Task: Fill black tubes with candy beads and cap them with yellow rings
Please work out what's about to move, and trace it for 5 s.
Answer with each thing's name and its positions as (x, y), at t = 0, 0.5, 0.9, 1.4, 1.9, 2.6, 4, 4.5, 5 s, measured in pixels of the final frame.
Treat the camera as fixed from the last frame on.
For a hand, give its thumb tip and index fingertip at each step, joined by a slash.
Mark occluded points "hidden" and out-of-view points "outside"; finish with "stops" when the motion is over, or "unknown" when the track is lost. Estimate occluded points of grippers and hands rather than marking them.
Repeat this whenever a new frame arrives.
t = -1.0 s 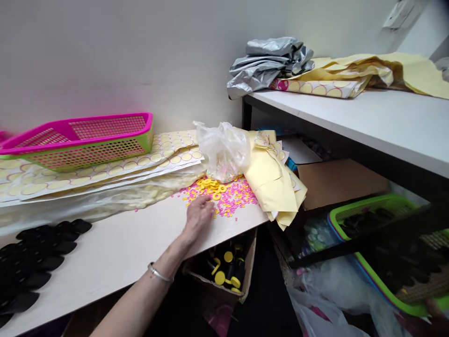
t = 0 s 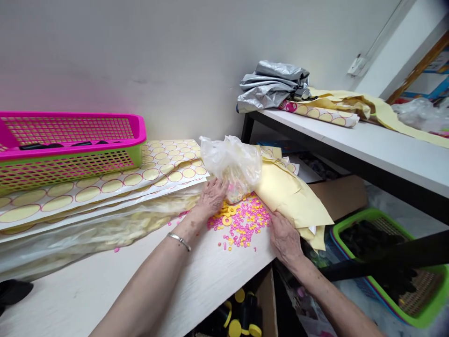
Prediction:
pile of pink and yellow rings: (239, 221) (231, 223) (223, 222) (231, 220) (230, 223) (231, 221) (231, 218) (231, 219) (225, 219)
left hand: (222, 195)/(228, 185) (221, 196)/(228, 188) (220, 182)/(220, 185) (220, 181)/(219, 184) (211, 195)/(211, 200) (223, 223)/(223, 228) (221, 240)/(218, 227) (229, 249)/(208, 215) (238, 233)/(219, 213)
right hand: (273, 224)/(268, 221) (263, 209)/(262, 210) (242, 213)/(240, 217) (213, 212)/(215, 210) (251, 198)/(247, 198) (250, 199)/(246, 198) (266, 224)/(267, 219) (253, 219)/(258, 197) (247, 214)/(248, 212)

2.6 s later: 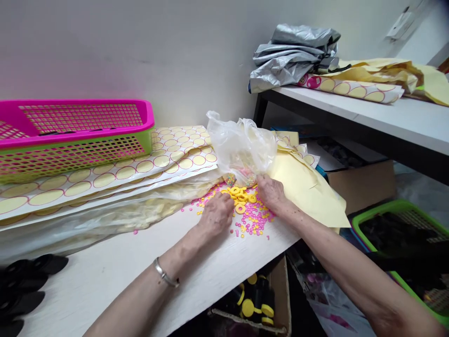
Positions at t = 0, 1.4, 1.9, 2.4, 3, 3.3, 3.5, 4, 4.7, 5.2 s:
pile of pink and yellow rings: (242, 208) (242, 205) (242, 206) (236, 205) (232, 206) (233, 212) stops
left hand: (234, 210)/(234, 215) (233, 226)/(229, 214) (240, 235)/(219, 202) (249, 220)/(230, 200) (248, 236)/(233, 208) (223, 219)/(207, 201) (207, 207)/(199, 200) (159, 237)/(156, 231) (210, 219)/(193, 213) (216, 240)/(204, 219)
right hand: (261, 186)/(257, 185) (279, 212)/(280, 206) (265, 206)/(270, 184) (259, 201)/(259, 199) (246, 206)/(247, 203) (258, 211)/(258, 205) (265, 218)/(265, 213) (261, 224)/(263, 218) (259, 227)/(263, 222) (260, 229)/(265, 223)

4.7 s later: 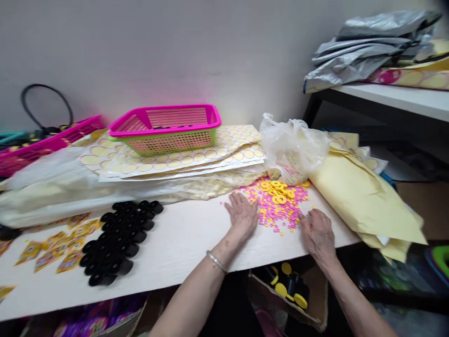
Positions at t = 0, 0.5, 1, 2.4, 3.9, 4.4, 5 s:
left hand: (255, 201)/(239, 195) (261, 217)/(252, 199) (223, 230)/(226, 230) (226, 214)/(222, 206) (254, 194)/(253, 196) stops
right hand: (301, 217)/(305, 215) (302, 220)/(306, 218) (304, 214)/(307, 221) (310, 206)/(306, 208) (300, 148)/(301, 148) (303, 179)/(298, 177) (307, 188)/(297, 179)

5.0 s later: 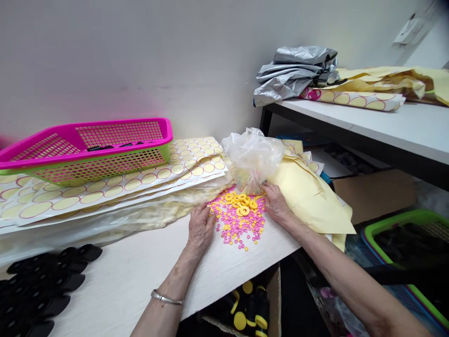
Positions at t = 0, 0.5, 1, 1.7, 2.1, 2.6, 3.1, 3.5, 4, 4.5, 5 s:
clear plastic bag of candy beads: (253, 159) (253, 159) (253, 159) (253, 159) (251, 164) (245, 177) (251, 176) stops
short black tube: hidden hidden hidden outside (63, 328) (134, 275) (181, 239) (194, 236) stops
short black tube: hidden hidden hidden outside outside (119, 292) (172, 249) (181, 246) stops
left hand: (213, 213)/(214, 212) (198, 270)/(200, 262) outside outside (82, 321)/outside unknown
right hand: (267, 197)/(258, 190) (255, 208)/(253, 203) (258, 243)/(259, 235) (255, 239)/(252, 236) (255, 194)/(258, 178) (252, 209)/(243, 208) (251, 178)/(247, 179) (255, 176)/(254, 172) (250, 182)/(245, 181) (251, 175)/(251, 173) (257, 179)/(254, 178)

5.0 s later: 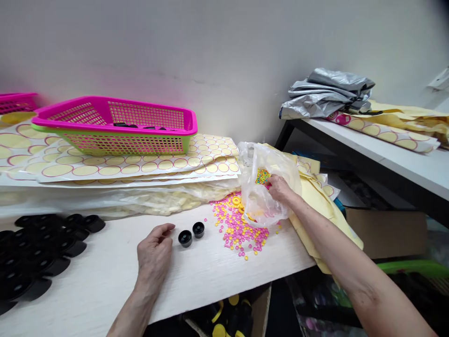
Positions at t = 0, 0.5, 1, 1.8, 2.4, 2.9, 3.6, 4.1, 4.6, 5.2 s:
small pink scoop: (268, 185) (268, 183) (268, 181) (188, 239) (234, 190) (229, 197) (223, 206) (242, 190) (257, 178) hidden
left hand: (169, 241)/(174, 226) (174, 241)/(180, 228) (185, 246)/(185, 222) (192, 246)/(194, 237) (191, 247)/(192, 237) (191, 243)/(190, 233) stops
right hand: (268, 188)/(265, 187) (266, 189)/(265, 189) (265, 184)/(268, 182) (202, 235)/(195, 240) (239, 191)/(238, 184) (260, 188)/(257, 185) (226, 211)/(225, 204) (207, 227)/(206, 232) (255, 180)/(252, 176) (256, 187)/(253, 187)

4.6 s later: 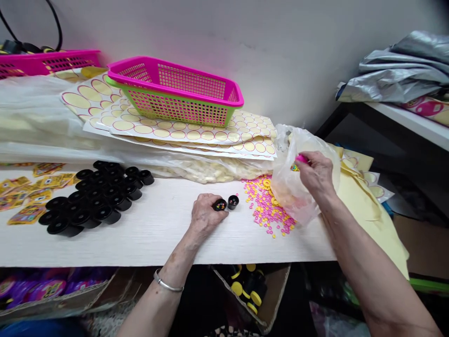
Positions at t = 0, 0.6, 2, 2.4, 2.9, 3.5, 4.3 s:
clear plastic bag of candy beads: (303, 173) (303, 173) (303, 173) (303, 173) (303, 173) (316, 171) (315, 177)
small pink scoop: (302, 159) hidden hidden hidden (311, 185) hidden hidden
left hand: (224, 211)/(224, 202) (225, 209)/(223, 200) (226, 211)/(225, 202) (225, 211)/(225, 199) (225, 212)/(224, 201) (227, 213)/(225, 200) (231, 219)/(229, 206)
right hand: (297, 162)/(293, 158) (289, 171)/(285, 171) (239, 191)/(236, 192) (313, 155)/(307, 151) (263, 210)/(259, 209) (289, 202)/(285, 205) (263, 217)/(262, 224)

